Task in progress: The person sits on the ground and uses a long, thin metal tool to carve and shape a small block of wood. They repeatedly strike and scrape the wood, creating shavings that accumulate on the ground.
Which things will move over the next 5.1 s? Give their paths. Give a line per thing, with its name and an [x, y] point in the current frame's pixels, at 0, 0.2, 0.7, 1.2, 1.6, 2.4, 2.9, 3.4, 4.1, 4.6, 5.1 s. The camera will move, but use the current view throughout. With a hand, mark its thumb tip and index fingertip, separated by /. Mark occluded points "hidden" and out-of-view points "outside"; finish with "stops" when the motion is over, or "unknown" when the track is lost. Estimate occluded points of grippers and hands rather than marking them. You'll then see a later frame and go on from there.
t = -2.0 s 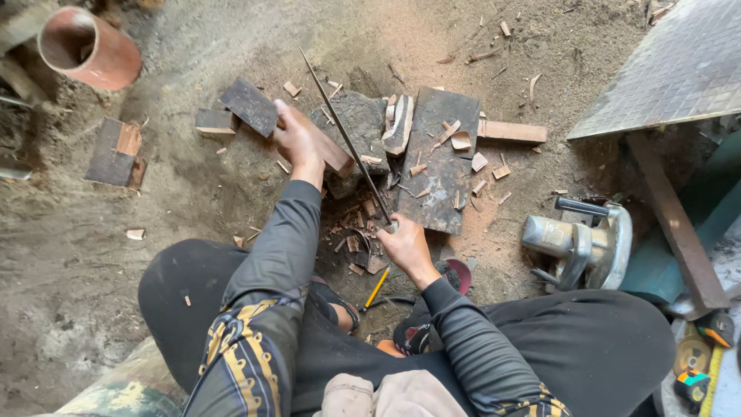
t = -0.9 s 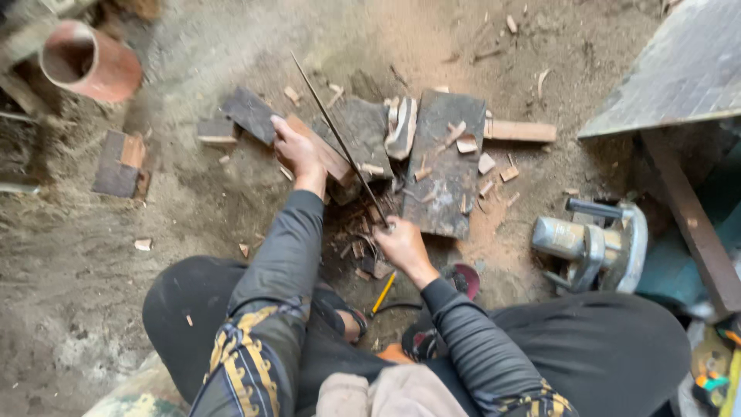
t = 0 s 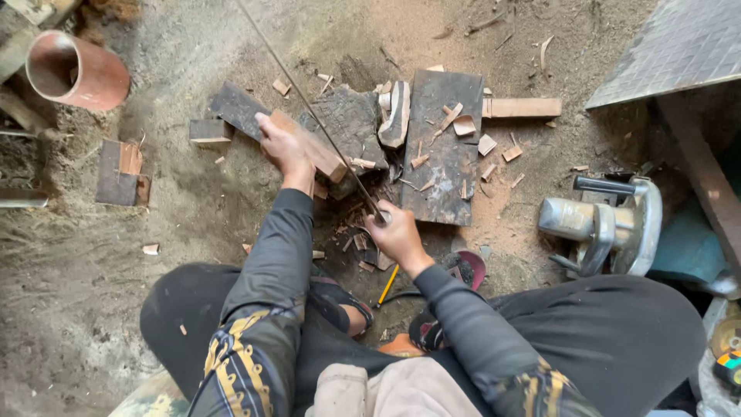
machete with wooden handle: [324, 130] [338, 143] [340, 145] [339, 150] [321, 111] [340, 145] [322, 108] [358, 162] [333, 120] [355, 148] [367, 162]
reddish-brown wooden workpiece: [310, 147] [308, 146] [307, 147] [309, 147] [307, 148] [306, 148] [324, 171] [328, 174] [330, 176] [328, 175] [301, 122]
left hand: [258, 118]/[282, 127] [254, 109]/[277, 109] [249, 102]/[276, 111] [251, 111]/[271, 107] [250, 111]/[275, 111] [250, 115]/[275, 111] [281, 164]/[301, 160] [286, 166]/[305, 163] [290, 173]/[310, 166] [284, 171]/[306, 165] [330, 128]/[283, 122]
right hand: [368, 216]/[376, 215] [366, 223]/[367, 219] [364, 224]/[364, 222] [368, 220]/[367, 215] [366, 209]/[379, 215] [369, 221]/[372, 227] [371, 210]/[381, 211] [357, 229]/[369, 231] [370, 213]/[378, 200] [367, 219]/[373, 233] [381, 231]/[387, 236]

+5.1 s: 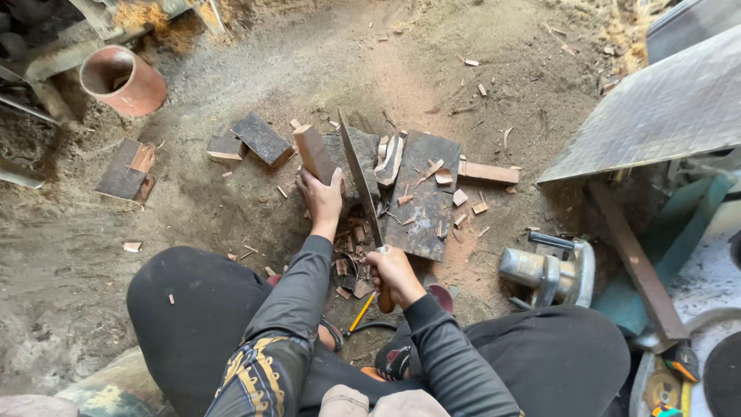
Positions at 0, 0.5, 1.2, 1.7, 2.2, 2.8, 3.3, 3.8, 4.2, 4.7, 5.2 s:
machete with wooden handle: [365, 197] [375, 177] [351, 210] [359, 210] [322, 176] [248, 134] [332, 204] [355, 210] [336, 185] [342, 184] [223, 153]
reddish-brown wooden workpiece: [316, 156] [336, 179] [321, 186] [329, 198] [338, 198] [337, 199] [337, 199] [327, 200] [325, 202] [326, 205] [332, 199]
left hand: [339, 165]/[301, 155] [331, 175]/[312, 153] [333, 208]/[309, 170] [330, 212]/[310, 187] [331, 214]/[307, 190] [333, 215]/[309, 186] [334, 215]/[317, 189] [327, 216]/[301, 195] stops
right hand: [367, 259]/[372, 264] [383, 266]/[383, 262] [360, 255]/[370, 253] [363, 247]/[371, 247] [357, 251]/[365, 249] [350, 249]/[364, 246] [354, 248]/[360, 248] [356, 237]/[362, 239] [359, 244]/[362, 242] [360, 237]/[362, 238] [345, 248]/[355, 246]

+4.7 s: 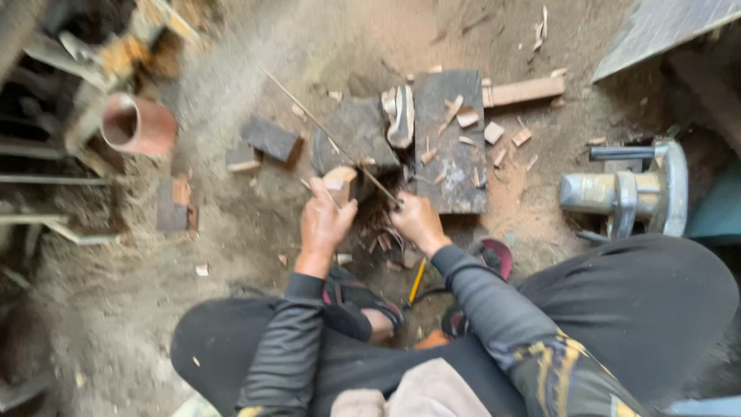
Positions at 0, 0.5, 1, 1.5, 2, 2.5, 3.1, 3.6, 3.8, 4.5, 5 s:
machete with wooden handle: [350, 158] [219, 170] [258, 128] [290, 126] [342, 132] [363, 144] [368, 147] [350, 129] [349, 146] [342, 105] [349, 102]
reddish-brown wooden workpiece: [342, 184] [345, 177] [345, 177] [342, 175] [338, 177] [342, 178] [330, 163] [340, 151] [369, 151] [382, 148] [383, 147]
left hand: [350, 200]/[318, 189] [351, 198]/[317, 185] [348, 193]/[314, 187] [352, 189]/[318, 180] [347, 189]/[306, 176] [350, 191]/[316, 182] [334, 182]/[302, 164] [321, 157]/[320, 160] [345, 155]/[338, 162] [353, 155]/[342, 159] [357, 152]/[347, 157]
right hand: [384, 208]/[387, 207] [370, 225]/[380, 219] [374, 211]/[389, 212] [379, 214]/[387, 217] [383, 206]/[385, 199] [393, 210]/[397, 214] [397, 213]/[399, 211] [399, 210]/[403, 209] [398, 218]/[402, 210] [406, 185]/[414, 186] [402, 182]/[412, 181]

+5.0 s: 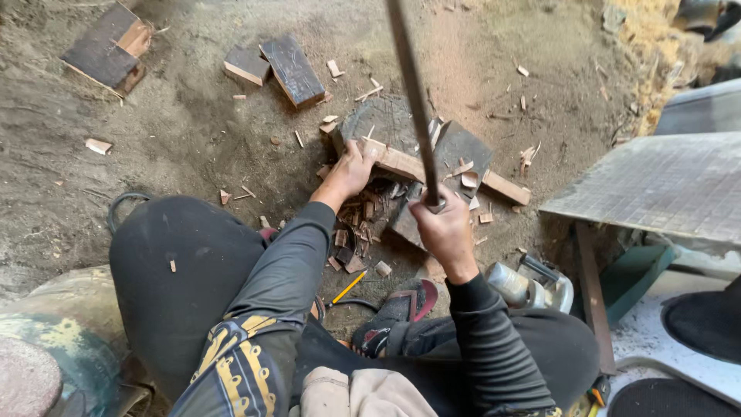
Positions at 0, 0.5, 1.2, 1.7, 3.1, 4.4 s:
machete with wooden handle: [417, 110] [387, 120] [386, 120] [388, 140] [472, 149] [367, 115]
reddish-brown wooden workpiece: [393, 160] [394, 161] [393, 163] [395, 164] [378, 143] [352, 165]
left hand: [372, 148]/[351, 144] [370, 145]/[352, 138] [371, 148]/[349, 137] [370, 148]/[356, 131] [380, 157]/[364, 140] [346, 172]/[330, 141]
right hand: [414, 204]/[420, 208] [405, 213]/[407, 205] [397, 210]/[399, 211] [392, 215]/[396, 225] [435, 247]/[434, 243] [377, 227]/[384, 237]

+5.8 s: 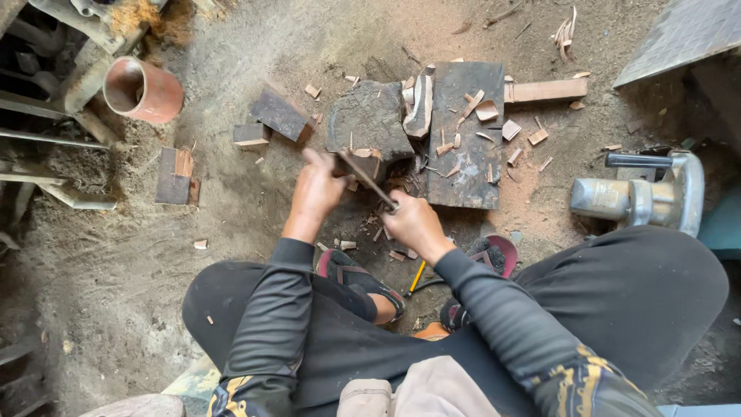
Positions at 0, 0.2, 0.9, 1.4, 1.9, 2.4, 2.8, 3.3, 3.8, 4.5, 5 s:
machete with wooden handle: [361, 175] [344, 142] [332, 138] [379, 172] [304, 128] [292, 123] [340, 144] [342, 141] [343, 148] [345, 144] [302, 124]
right hand: [388, 212]/[391, 214] [378, 219]/[385, 220] [371, 219]/[371, 209] [389, 206]/[391, 199] [380, 204]/[391, 206] [374, 208]/[389, 213] [377, 219]/[381, 219] [379, 216]/[380, 219] [390, 206]/[394, 204] [393, 204]/[397, 202] [382, 205]/[389, 202]

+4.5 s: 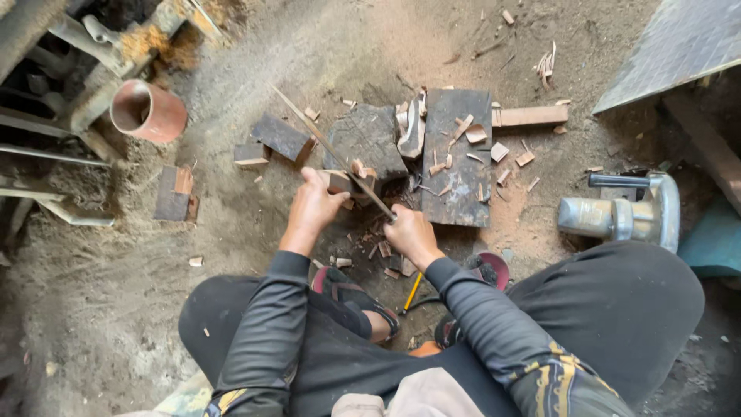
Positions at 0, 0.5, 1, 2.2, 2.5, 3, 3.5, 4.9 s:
machete with wooden handle: [343, 164] [303, 145] [355, 162] [352, 146] [364, 102] [358, 161] [400, 137] [393, 195]
reddish-brown wooden workpiece: [347, 183] [350, 181] [345, 180] [355, 160] [359, 160] [356, 160] [347, 165] [344, 156]
left hand: [347, 192]/[318, 178] [347, 191]/[315, 177] [341, 189]/[311, 174] [323, 154]/[322, 163] [326, 156]/[325, 160] [325, 154]/[326, 165] [314, 156]/[327, 172] [304, 131]/[317, 134]
right hand: [388, 223]/[392, 221] [378, 223]/[385, 220] [370, 230]/[375, 232] [394, 214]/[392, 214] [398, 198]/[406, 203] [384, 219]/[396, 216] [421, 232]/[427, 233] [395, 218]/[403, 228]

